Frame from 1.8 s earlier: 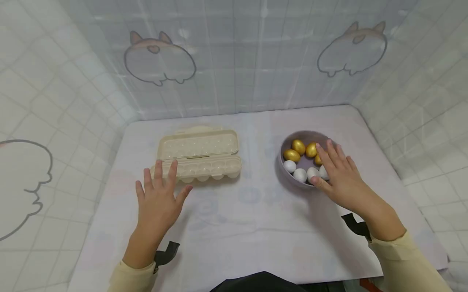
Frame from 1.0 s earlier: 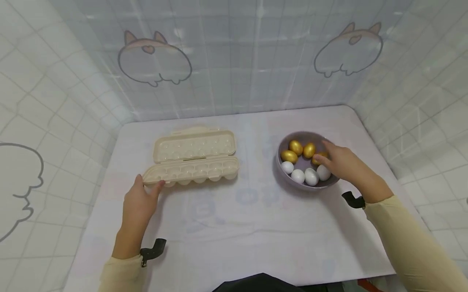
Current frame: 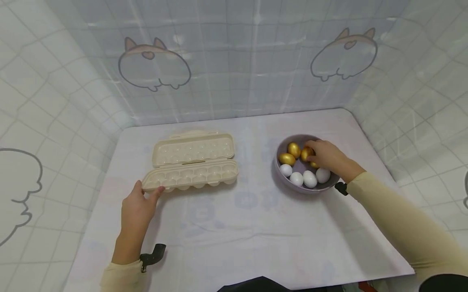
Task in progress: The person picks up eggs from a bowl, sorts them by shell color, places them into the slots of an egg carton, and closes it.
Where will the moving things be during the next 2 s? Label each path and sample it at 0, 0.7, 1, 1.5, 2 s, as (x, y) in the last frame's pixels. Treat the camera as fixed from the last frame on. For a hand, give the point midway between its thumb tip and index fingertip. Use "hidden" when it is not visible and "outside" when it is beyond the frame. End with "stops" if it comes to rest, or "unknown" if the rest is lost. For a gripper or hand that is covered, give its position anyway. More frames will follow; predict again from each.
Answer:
golden egg: (307, 154) (306, 157) (305, 157) (306, 148) (301, 136)
left hand: (144, 188) (143, 188) (146, 193) (149, 199) (150, 199)
right hand: (301, 153) (298, 157) (298, 158) (299, 150) (294, 139)

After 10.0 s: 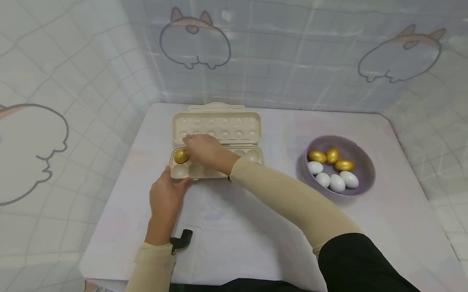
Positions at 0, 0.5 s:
right hand: (178, 147) (195, 140)

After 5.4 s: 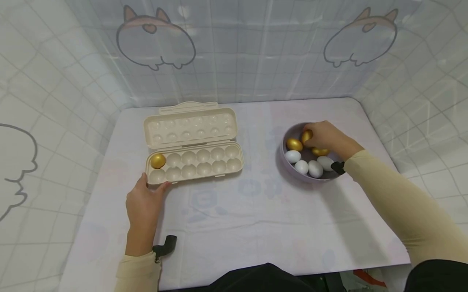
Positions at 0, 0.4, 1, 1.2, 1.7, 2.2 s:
golden egg: (307, 137) (307, 130) (300, 121) (295, 120) (277, 118) (265, 118)
right hand: (300, 138) (300, 132) (294, 121) (286, 119) (270, 118) (258, 118)

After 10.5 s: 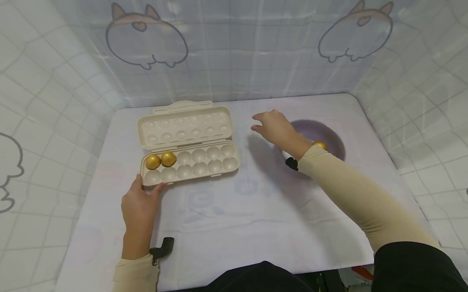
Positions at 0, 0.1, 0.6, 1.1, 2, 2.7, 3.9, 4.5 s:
golden egg: hidden hidden (290, 142) (290, 142) (289, 137) (295, 133) (286, 124) (272, 122)
right hand: (247, 123) (252, 122) (274, 124) (286, 135) (287, 142) (290, 137) (282, 125) (265, 121)

